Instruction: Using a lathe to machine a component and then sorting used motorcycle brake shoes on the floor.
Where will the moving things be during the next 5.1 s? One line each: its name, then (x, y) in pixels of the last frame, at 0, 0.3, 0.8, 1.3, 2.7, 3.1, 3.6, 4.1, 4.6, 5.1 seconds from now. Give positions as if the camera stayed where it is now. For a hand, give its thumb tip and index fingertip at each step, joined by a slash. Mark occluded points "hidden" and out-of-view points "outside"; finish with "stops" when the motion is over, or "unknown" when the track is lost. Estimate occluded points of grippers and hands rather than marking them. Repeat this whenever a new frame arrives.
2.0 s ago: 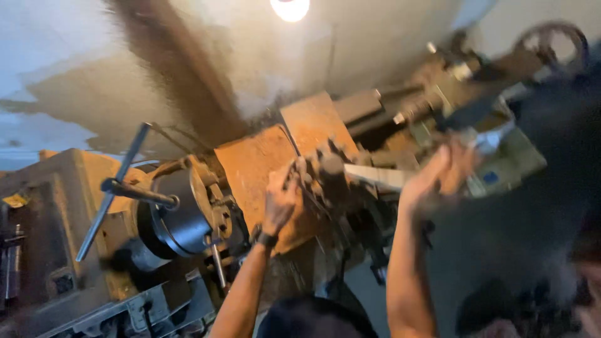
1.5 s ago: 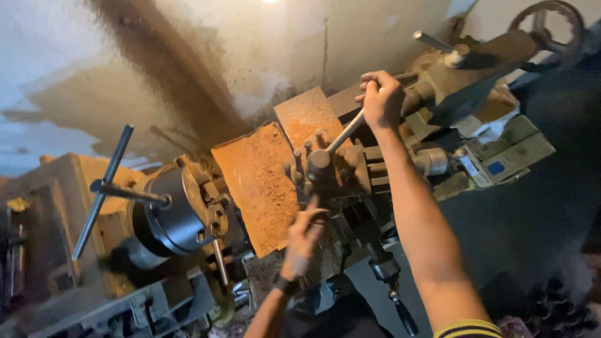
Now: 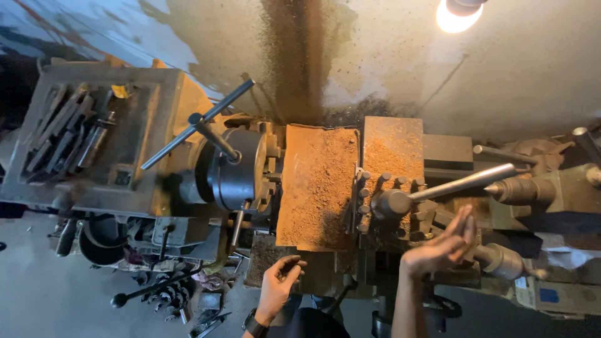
T-handle chuck key: (202, 127) (202, 127) (202, 127) (235, 140) (209, 136) (231, 129) (220, 124) (229, 122) (226, 132) (222, 132)
round lathe chuck: (240, 170) (240, 170) (252, 172) (247, 181) (243, 179) (270, 173) (247, 171) (255, 173) (249, 176) (255, 178)
steel tool post locking lever: (460, 182) (460, 182) (468, 212) (381, 208) stops
left hand: (297, 267)/(299, 257) (272, 282)/(276, 271) (208, 195)/(221, 187) (262, 102)/(261, 108) (243, 160)/(243, 155) (261, 157)/(258, 146) (250, 149)/(244, 138) (255, 154)/(250, 140) (253, 154)/(249, 143) (252, 161)/(249, 146)
right hand: (461, 234)/(470, 204) (465, 250)/(473, 222) (516, 247)/(502, 245) (434, 233)/(424, 227) (245, 115)/(224, 92) (208, 100)/(230, 86) (218, 103)/(224, 87) (242, 110)/(260, 81) (248, 144)/(250, 99) (239, 155)/(238, 119)

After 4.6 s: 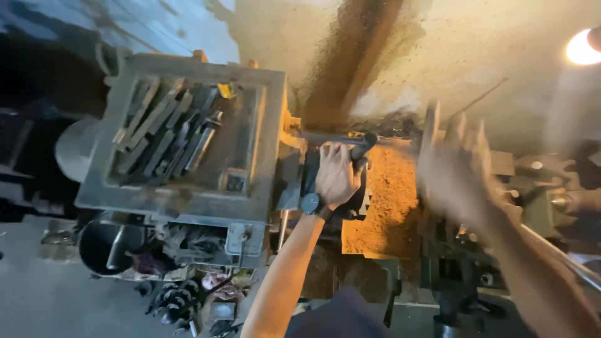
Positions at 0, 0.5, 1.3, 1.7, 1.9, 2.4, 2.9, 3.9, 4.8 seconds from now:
T-handle chuck key: (366, 143) (362, 144) (345, 135) (342, 136) (340, 136) (332, 145) (338, 141) (347, 154) (352, 144)
round lathe chuck: (349, 184) (348, 184) (339, 179) (336, 188) (333, 180) (334, 184) (331, 182) (337, 184) (343, 185)
left hand: (361, 161)/(354, 148) (350, 166)/(346, 150) (344, 159)/(339, 147) (339, 164)/(330, 155) (339, 159)/(330, 149) (335, 161)/(328, 156) (339, 161)/(331, 155) (340, 165)/(334, 153) (352, 165)/(344, 156)
right hand: (393, 159)/(411, 108) (391, 173)/(400, 132) (319, 110)/(311, 101) (275, 124)/(293, 118) (367, 124)/(352, 96) (374, 136)/(353, 107) (364, 115)/(387, 78) (306, 116)/(297, 107) (384, 104)/(382, 91)

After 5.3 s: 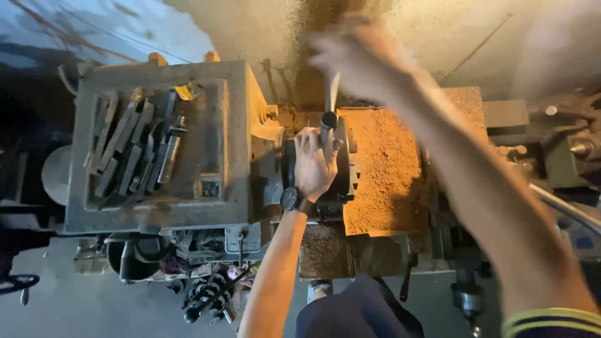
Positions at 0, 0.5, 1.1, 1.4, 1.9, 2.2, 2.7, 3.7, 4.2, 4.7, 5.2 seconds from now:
T-handle chuck key: (329, 124) (323, 124) (320, 127) (301, 125) (316, 132) (338, 125) (332, 128) (397, 127) (404, 129) (388, 124) (432, 136)
round lathe chuck: (331, 167) (331, 168) (332, 171) (332, 153) (328, 167) (335, 171) (339, 169) (347, 162) (380, 133) (364, 137) (387, 163)
small dark metal bushing: hidden hidden hidden hidden hidden hidden hidden hidden (379, 154) (355, 148) (406, 199)
left hand: (334, 145)/(330, 135) (335, 147)/(329, 138) (338, 147)/(331, 136) (337, 146)/(329, 136) (345, 146)/(336, 127) (353, 145)/(341, 130) (344, 156)/(341, 138) (337, 150)/(328, 148) (347, 144)/(344, 144) (340, 147)/(335, 142) (375, 151)/(351, 137)
right hand: (337, 65)/(323, 62) (300, 96)/(283, 39) (348, 70)/(328, 61) (309, 213)/(284, 170) (371, 179)/(344, 155) (345, 63)/(345, 45) (296, 75)/(305, 47) (393, 257)/(402, 211) (371, 155)/(367, 150) (348, 153)/(343, 149) (414, 192)/(406, 194)

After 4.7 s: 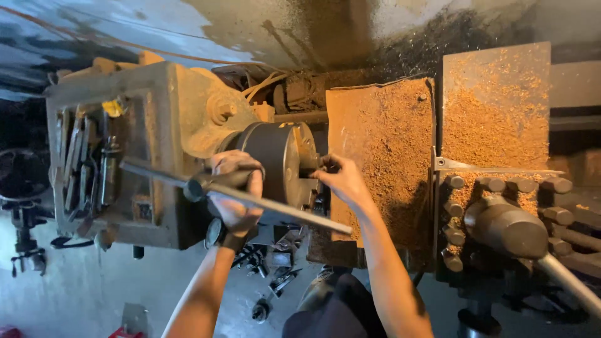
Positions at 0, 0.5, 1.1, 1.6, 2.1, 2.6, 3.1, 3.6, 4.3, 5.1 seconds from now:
T-handle chuck key: (202, 187) (172, 236) stops
round lathe chuck: (277, 171) (275, 214) stops
stepped steel shaft: (109, 174) (109, 174) (183, 153) (146, 218) (234, 280) (244, 269) (244, 274) (242, 267) (228, 258) (267, 289)
small dark metal bushing: (329, 166) (362, 237) (346, 260) (358, 262) hidden hidden hidden hidden (234, 115) (208, 169)
small steel nut: hidden hidden hidden hidden (313, 246) (315, 243) (316, 249) (318, 243) (225, 117) (195, 164)
left hand: (259, 174)/(254, 167) (284, 191)/(262, 168) (196, 166)/(180, 165) (172, 218)/(167, 211) (249, 280)/(244, 259) (249, 267)/(245, 253) (251, 269)/(248, 255) (241, 270)/(237, 256) (226, 269)/(222, 256) (280, 315)/(295, 308)
right hand: (317, 171)/(315, 165) (362, 242)/(356, 241) (342, 272)/(340, 268) (347, 276)/(346, 261) (303, 265)/(302, 248) (299, 260)/(296, 248) (295, 269)/(294, 253) (305, 255)/(304, 242) (214, 129)/(214, 125) (369, 302)/(368, 295)

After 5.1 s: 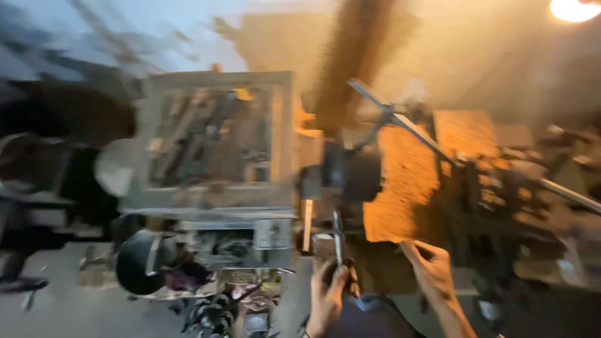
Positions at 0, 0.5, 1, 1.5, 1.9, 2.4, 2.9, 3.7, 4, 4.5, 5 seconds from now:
T-handle chuck key: (387, 115) (387, 115) (387, 115) (387, 115) (387, 115) (387, 115) (422, 169) (356, 172) (421, 169) (319, 165) (413, 163)
stepped steel shaft: (338, 241) (382, 250) (409, 253) (420, 270) (433, 263) (459, 231) (417, 199) (402, 196) (401, 192) (404, 192) (407, 189)
small dark metal bushing: (270, 158) (263, 191) stops
small steel nut: (256, 155) (246, 185) stops
left hand: (344, 269)/(352, 264) (388, 281)/(394, 277) (404, 280)/(400, 271) (408, 293)/(413, 273) (430, 284)/(436, 263) (509, 252)/(513, 233) (520, 280)/(488, 273) (449, 83)/(437, 85) (503, 265)/(504, 241) (316, 129)/(306, 112) (495, 262)/(508, 248)
right hand: (402, 249)/(398, 247) (407, 256)/(395, 248) (420, 256)/(410, 252) (448, 259)/(437, 248) (463, 264)/(454, 251) (459, 232)/(451, 230) (446, 209)/(441, 210) (420, 195)/(415, 195) (412, 191)/(409, 190) (418, 190)/(412, 190) (420, 189)/(416, 187)

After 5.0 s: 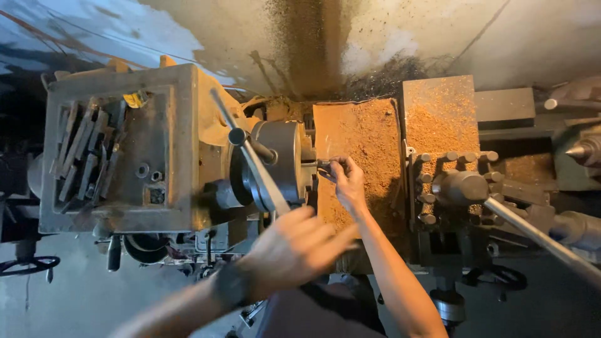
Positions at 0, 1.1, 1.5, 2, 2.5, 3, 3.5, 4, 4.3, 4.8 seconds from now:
T-handle chuck key: (242, 140) (266, 135) (262, 155) (287, 211) (364, 241) (367, 247) (365, 245) (365, 245) (366, 244) (352, 210)
stepped steel shaft: (321, 165) (309, 191) stops
small lathe switch lever: (208, 246) (208, 246) (211, 247) (214, 249) (216, 251) (215, 245) (205, 258) stops
left hand: (326, 233)/(339, 218) (242, 215)/(231, 185) (212, 223)/(210, 208) (251, 248)/(252, 229) (221, 253)/(216, 263) (229, 251)/(216, 243) (267, 250)/(261, 238) (295, 256)/(291, 241) (294, 255)/(290, 241) (271, 259)/(268, 247)
right hand: (333, 163)/(330, 162) (269, 156)/(247, 98) (260, 170)/(272, 134) (290, 218)/(293, 215) (358, 247)/(355, 244) (358, 254)/(356, 253) (357, 254)/(354, 252) (357, 255)/(356, 253) (358, 254)/(357, 251) (354, 206)/(349, 204)

